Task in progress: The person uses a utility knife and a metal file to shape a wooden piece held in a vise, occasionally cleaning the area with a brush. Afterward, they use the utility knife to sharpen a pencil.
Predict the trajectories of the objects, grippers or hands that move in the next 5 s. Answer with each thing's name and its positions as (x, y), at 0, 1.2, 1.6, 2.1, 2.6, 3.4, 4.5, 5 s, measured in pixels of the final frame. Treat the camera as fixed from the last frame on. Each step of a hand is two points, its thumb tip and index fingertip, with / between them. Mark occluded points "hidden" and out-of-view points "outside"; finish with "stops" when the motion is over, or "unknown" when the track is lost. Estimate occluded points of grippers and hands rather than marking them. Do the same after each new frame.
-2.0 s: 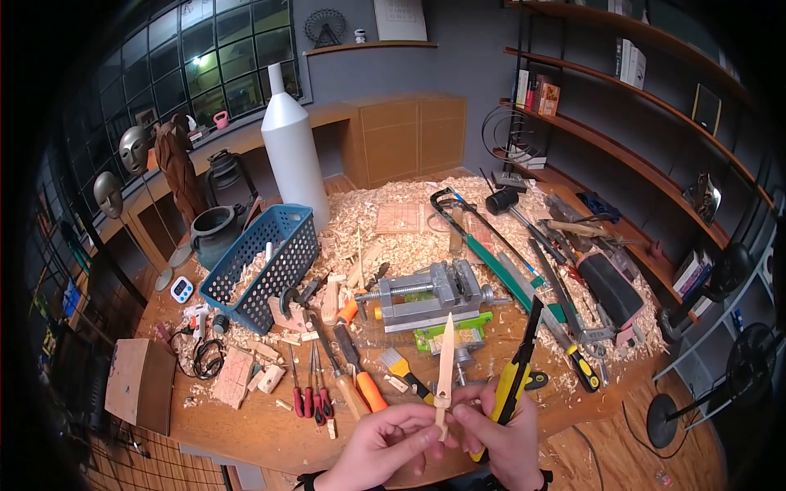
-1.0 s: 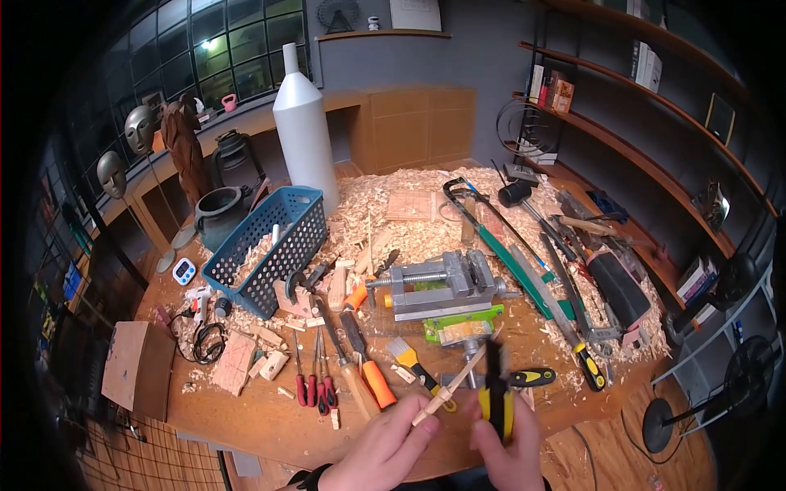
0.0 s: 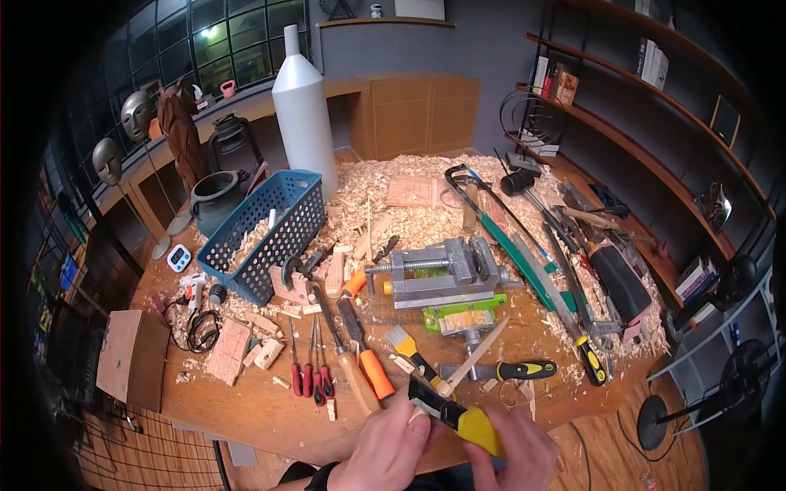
small carved wooden sword: (463, 371) (453, 366) (461, 372) (465, 375) (457, 364) (488, 387) stops
yellow and black utility knife: (469, 423) (506, 434) (485, 425) (487, 425) (513, 414) (538, 399) (530, 392) (526, 392)
left hand: (425, 417)/(430, 406) (419, 401)/(418, 412) (426, 411)/(421, 410) (433, 412)/(426, 409) (413, 374)/(417, 410) (432, 420)/(460, 427) (456, 441)/(466, 452) (455, 439)/(456, 443)
right hand: (473, 441)/(488, 405) (502, 445)/(496, 422) (496, 439)/(484, 418) (498, 440)/(487, 420) (519, 421)/(487, 417) (470, 413)/(494, 407) (461, 428)/(487, 410) (466, 420)/(490, 407)

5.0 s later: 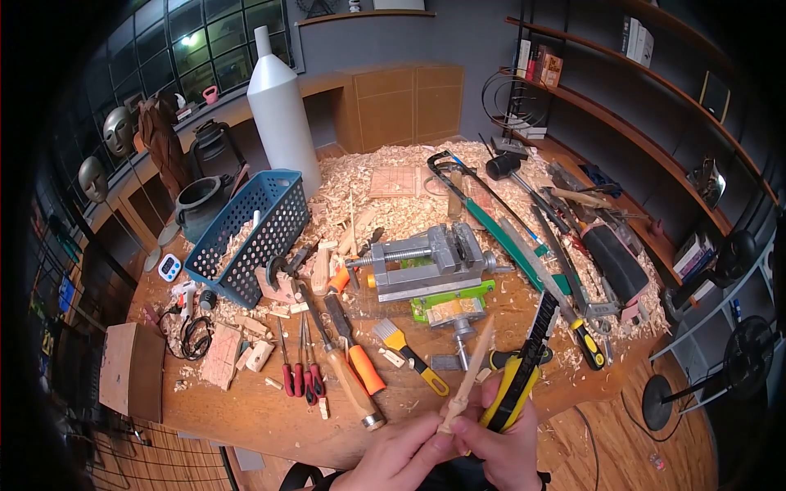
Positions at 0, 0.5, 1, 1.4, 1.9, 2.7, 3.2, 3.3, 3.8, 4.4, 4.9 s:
small carved wooden sword: (470, 377) (468, 381) (470, 390) (471, 391) (473, 468) (482, 400) (469, 390) (465, 394) (400, 410) (421, 386) (427, 387)
yellow and black utility knife: (516, 383) (518, 386) (520, 388) (529, 398) (521, 427) (512, 394) (514, 381) (511, 380) (476, 404) (493, 384) (466, 416)
left hand: (443, 435)/(447, 438) (436, 437)/(450, 426) (415, 433)/(448, 453) (435, 434)/(457, 423) (440, 445)/(456, 418) (442, 447)/(443, 417) (435, 433)/(433, 421) (439, 435)/(434, 424) (407, 414)/(392, 411) (425, 379)/(437, 385) (416, 399)/(429, 401)
right hand: (454, 415)/(479, 400) (446, 422)/(475, 407) (443, 425)/(476, 407) (439, 426)/(479, 407) (439, 436)/(478, 444) (447, 425)/(449, 411) (457, 410)/(478, 395) (453, 408)/(472, 392) (463, 400)/(478, 387) (440, 408)/(460, 400) (468, 422)/(470, 392)

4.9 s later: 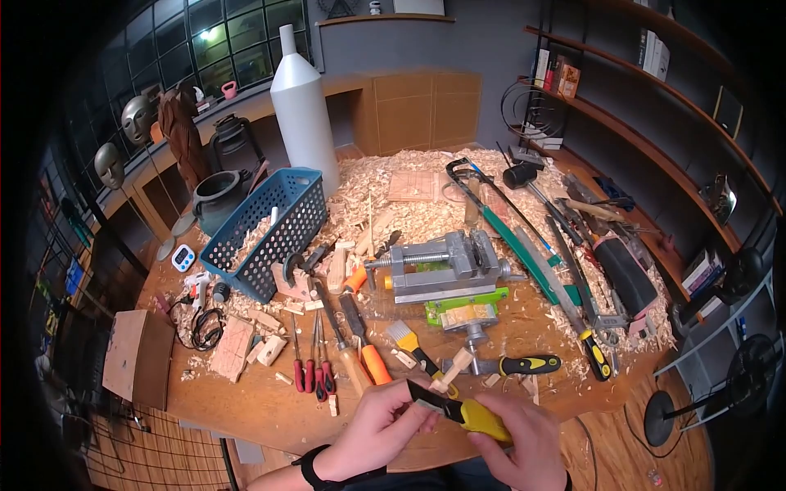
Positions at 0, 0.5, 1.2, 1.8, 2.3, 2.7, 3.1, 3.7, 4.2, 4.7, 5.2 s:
small carved wooden sword: (440, 388) (447, 395) (442, 402) (446, 429) (483, 354) (379, 332) (379, 320) (403, 286) (254, 291) (270, 298) (414, 277)
yellow and black utility knife: (476, 417) (482, 422) (503, 416) (523, 403) (539, 372) (539, 375) (556, 342) stops
left hand: (428, 399)/(440, 402) (428, 409)/(441, 417) (430, 411)/(443, 426) (444, 438)/(440, 446) (413, 378)/(424, 363) (403, 348)/(421, 364) (383, 345)/(383, 334) (383, 315)/(383, 285) (244, 314)/(244, 304) (255, 322)/(258, 313) (381, 299)/(381, 285)
right hand: (478, 423)/(482, 394) (490, 437)/(490, 394) (503, 434)/(504, 390) (481, 425)/(485, 410) (509, 373)/(509, 366) (529, 375)/(535, 366) (562, 343)/(567, 333) (553, 347)/(559, 307) (425, 411)/(417, 367) (389, 384)/(393, 361) (594, 360)/(601, 346)

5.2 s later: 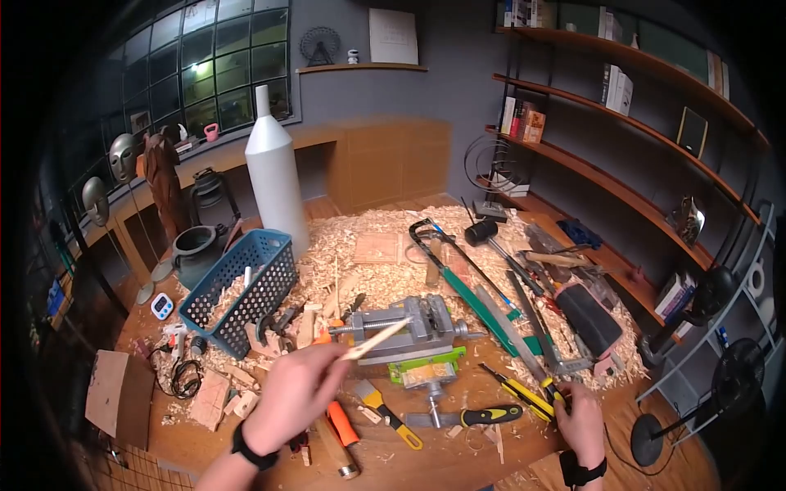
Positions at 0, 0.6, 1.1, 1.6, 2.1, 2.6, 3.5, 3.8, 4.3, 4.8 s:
small carved wooden sword: (371, 344) (440, 314) (447, 317) (451, 313) (451, 313) (451, 314) (450, 313) (450, 313) (452, 313) (467, 305)
long metal file with yellow and black handle: (523, 351) (535, 356) (508, 321) (462, 343) (461, 351) (451, 341) (456, 351) (454, 348) (448, 333) (554, 320)
left hand: (342, 364)/(343, 351) (414, 329)/(411, 324) (418, 330)/(419, 322) (425, 324)/(424, 320) (427, 323)/(423, 320) (426, 324)/(424, 320) (426, 322)/(423, 320) (424, 322)/(421, 320) (426, 324)/(423, 322) (443, 330)/(443, 320)
right hand: (557, 404)/(563, 390) (558, 400)/(560, 385) (532, 412)/(530, 379) (498, 419)/(488, 380) (498, 434)/(485, 386) (489, 428)/(475, 376) (495, 439)/(480, 385) (491, 436)/(475, 381) (484, 414)/(469, 362) (531, 410)/(546, 382)

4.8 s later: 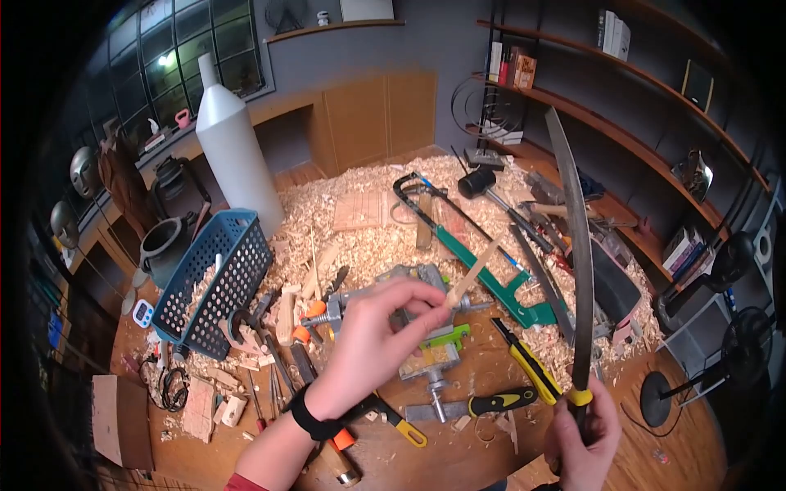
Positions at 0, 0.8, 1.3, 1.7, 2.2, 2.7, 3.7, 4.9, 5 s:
small carved wooden sword: (468, 280) (499, 347) (418, 250) (437, 263) (432, 268) (431, 270) (429, 283) (433, 276) (434, 276)
long metal file with yellow and black handle: (585, 301) (562, 247) (538, 295) (489, 225) (446, 198) (431, 196) (405, 203) (414, 203) (415, 204)
left hand: (439, 315)/(438, 302) (476, 387)/(477, 370) (423, 287)/(407, 275) (434, 297)/(434, 278) (427, 299)/(424, 284) (418, 305)/(419, 288) (318, 346)/(315, 326) (320, 358)/(308, 336) (325, 361)/(316, 338)
right hand: (552, 410)/(570, 375) (499, 382)/(546, 317) (503, 393)/(530, 347) (464, 322)/(489, 270) (434, 292)/(457, 245) (429, 287)/(446, 241) (431, 278)/(434, 236) (433, 278)/(438, 240) (434, 279)/(439, 241)

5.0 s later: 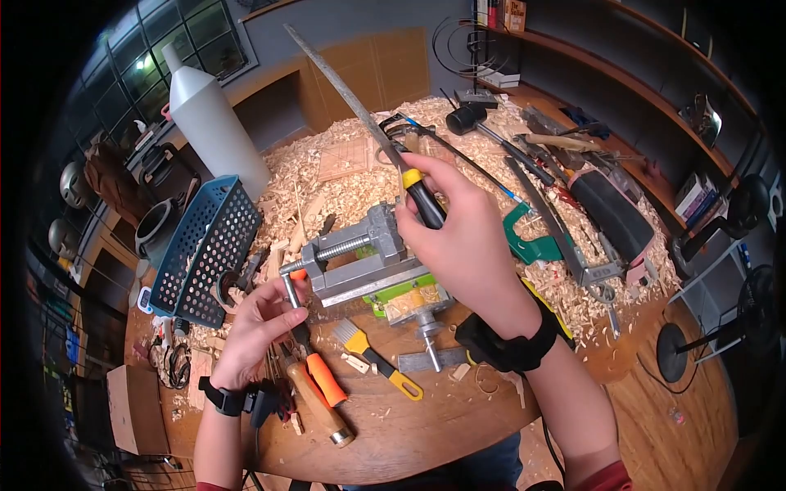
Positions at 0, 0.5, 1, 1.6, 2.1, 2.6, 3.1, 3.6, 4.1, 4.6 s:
long metal file with yellow and black handle: (373, 128) (431, 153) (507, 262) (483, 288) (452, 287) (447, 280) (449, 280) (448, 279) (456, 276) (502, 285)
grey metal vise with green base: (371, 263) (371, 263) (371, 263) (371, 263) (371, 263) (371, 263) (371, 263) (357, 286) (355, 299) (369, 274)
left hand: (306, 312)/(297, 289) (306, 310)/(299, 290) (303, 301)/(293, 291) (293, 294)/(282, 271) (299, 294)/(279, 281) (296, 281)/(282, 274) (297, 297)/(280, 275) (305, 350)/(286, 339) (347, 283)/(344, 231) (380, 252)/(360, 184)
right hand: (403, 205)/(407, 165) (442, 248)/(459, 192) (502, 377)/(521, 328) (494, 414)/(508, 358) (484, 386)/(489, 343) (482, 386)/(486, 344) (484, 386)/(488, 345) (481, 372)/(482, 330) (489, 374)/(489, 333) (523, 391)/(527, 350)

